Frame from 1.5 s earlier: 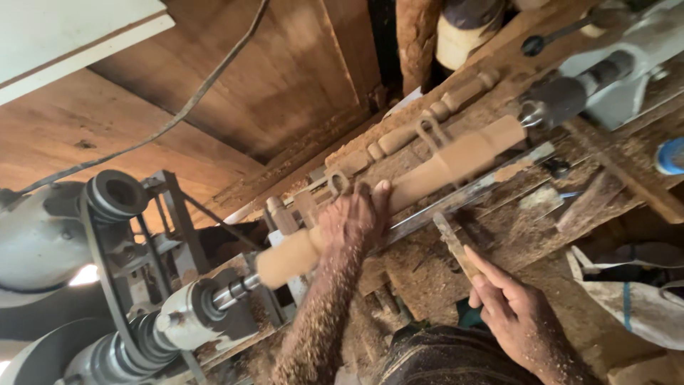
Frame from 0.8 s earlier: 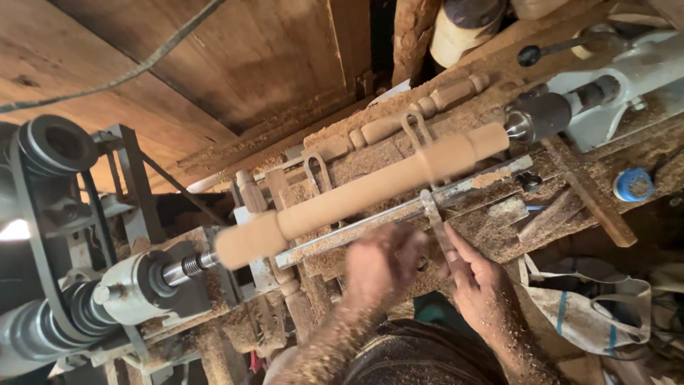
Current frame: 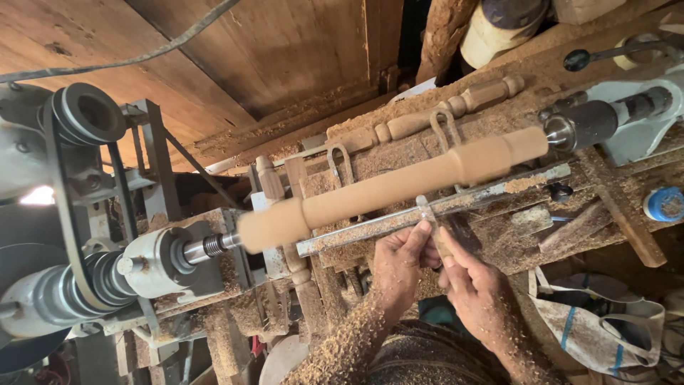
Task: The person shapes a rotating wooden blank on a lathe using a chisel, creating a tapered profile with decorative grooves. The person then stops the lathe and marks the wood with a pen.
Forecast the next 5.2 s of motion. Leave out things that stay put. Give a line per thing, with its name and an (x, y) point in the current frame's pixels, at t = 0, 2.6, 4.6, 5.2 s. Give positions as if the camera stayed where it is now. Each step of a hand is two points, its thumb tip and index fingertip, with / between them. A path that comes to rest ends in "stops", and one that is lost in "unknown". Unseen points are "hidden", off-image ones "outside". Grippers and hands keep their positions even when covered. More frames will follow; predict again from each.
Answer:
wooden blank: (395, 186) (378, 193) (403, 178) (393, 185)
flat turning chisel: (438, 235) (542, 205) stops
left hand: (424, 225)/(438, 239) (415, 212)/(412, 212) (270, 162)/(261, 189) (286, 185)/(272, 217)

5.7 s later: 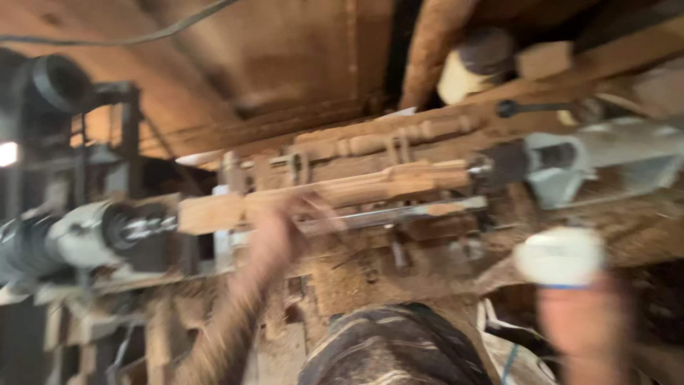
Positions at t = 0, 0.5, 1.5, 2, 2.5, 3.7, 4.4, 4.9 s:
blue and white tape measure: (559, 260) (420, 274) (332, 182) (336, 181) stops
blue and white pen: hidden (452, 223) (532, 172) (520, 213) (495, 213) (481, 206) (537, 229) (487, 212)
left hand: (331, 234)/(324, 196) (437, 301)/(415, 247) (323, 198)/(312, 195) (322, 200)/(314, 199) stops
right hand: (557, 261)/(558, 252) (422, 266)/(416, 241) (564, 187)/(546, 154) (487, 196)/(476, 194) (456, 201)/(456, 193) (466, 185)/(461, 172) (490, 185)/(474, 176) (449, 197)/(454, 192)

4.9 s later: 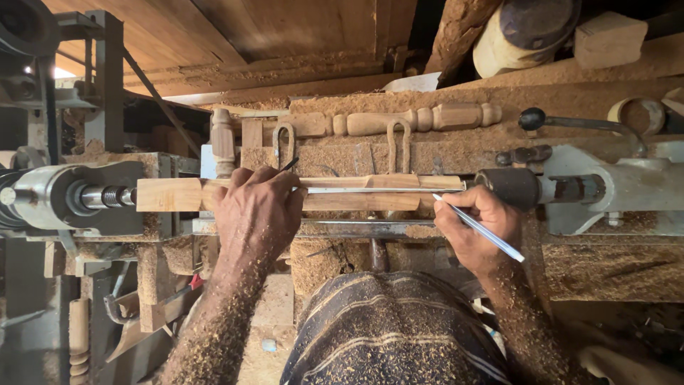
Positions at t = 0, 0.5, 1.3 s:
blue and white pen: (479, 228) (479, 226) (494, 219)
right hand: (440, 205)/(447, 200) (440, 204)/(447, 200) (455, 189)/(460, 173)

